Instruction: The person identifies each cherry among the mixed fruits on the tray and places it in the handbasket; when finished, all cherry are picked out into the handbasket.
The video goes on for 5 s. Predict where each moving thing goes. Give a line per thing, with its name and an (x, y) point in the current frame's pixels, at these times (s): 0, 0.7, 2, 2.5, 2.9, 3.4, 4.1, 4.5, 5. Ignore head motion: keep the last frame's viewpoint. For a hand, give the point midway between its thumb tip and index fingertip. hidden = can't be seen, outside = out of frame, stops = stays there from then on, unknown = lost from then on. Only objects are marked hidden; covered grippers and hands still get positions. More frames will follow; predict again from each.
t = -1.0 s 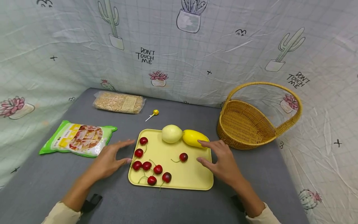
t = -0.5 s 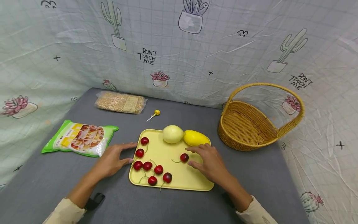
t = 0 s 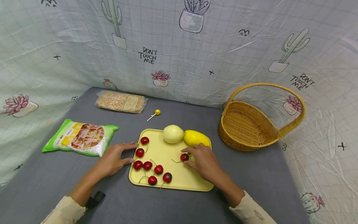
red cherry: (184, 157) (186, 154) (223, 120) (232, 114) (237, 111) (239, 112) (232, 119) (230, 121) (231, 122)
right hand: (181, 159) (183, 156) (221, 120) (231, 113) (236, 108) (239, 110) (232, 120) (230, 121) (237, 110)

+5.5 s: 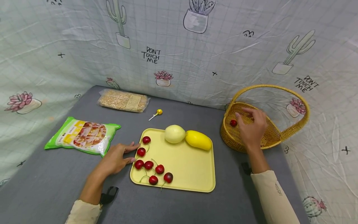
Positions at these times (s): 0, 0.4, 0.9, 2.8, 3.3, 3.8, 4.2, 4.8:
red cherry: (168, 177) (168, 177) (168, 177) (173, 168) (183, 155) (195, 139) (210, 125) (229, 116)
right hand: (239, 111) (223, 121) (196, 146) (170, 172) (179, 157) (192, 140) (207, 126) (227, 115)

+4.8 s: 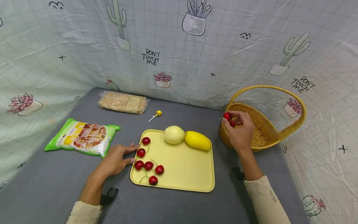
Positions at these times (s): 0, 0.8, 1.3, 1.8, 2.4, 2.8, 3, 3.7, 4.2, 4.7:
red cherry: (227, 116) (235, 117) (232, 122) (230, 126) stops
right hand: (226, 115) (233, 117) (231, 121) (229, 126) (230, 123) (240, 112) (241, 112) (212, 129) (185, 152) (165, 169)

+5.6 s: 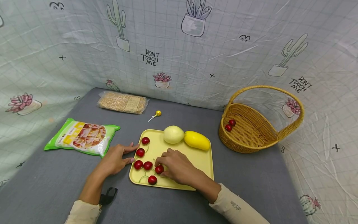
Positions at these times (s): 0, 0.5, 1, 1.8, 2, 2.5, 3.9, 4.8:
red cherry: (159, 169) (167, 158) (178, 141) (217, 114) (225, 112) (237, 108) (238, 114) (236, 120)
right hand: (158, 172) (165, 162) (177, 143) (216, 114) (224, 111) (237, 108) (238, 114) (237, 119)

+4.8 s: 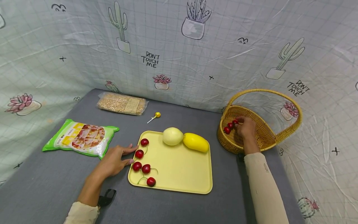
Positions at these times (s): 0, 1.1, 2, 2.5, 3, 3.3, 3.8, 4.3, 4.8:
red cherry: (151, 182) (151, 182) (151, 182) (151, 182) (151, 182) (150, 181) (152, 175) (172, 147) (196, 127)
right hand: (236, 121) (230, 112) (167, 158) (153, 176) (148, 180) (147, 183) (150, 177) (169, 149) (194, 129)

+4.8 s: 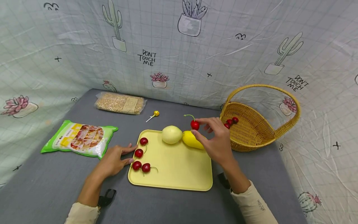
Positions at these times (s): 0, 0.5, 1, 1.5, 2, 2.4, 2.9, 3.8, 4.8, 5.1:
red cherry: (195, 125) (208, 119) (219, 115) (229, 113) (239, 113) (242, 113) (243, 115) (242, 122) stops
right hand: (193, 127) (206, 121) (218, 116) (228, 114) (238, 112) (242, 112) (243, 114) (241, 121) (249, 105) (243, 106)

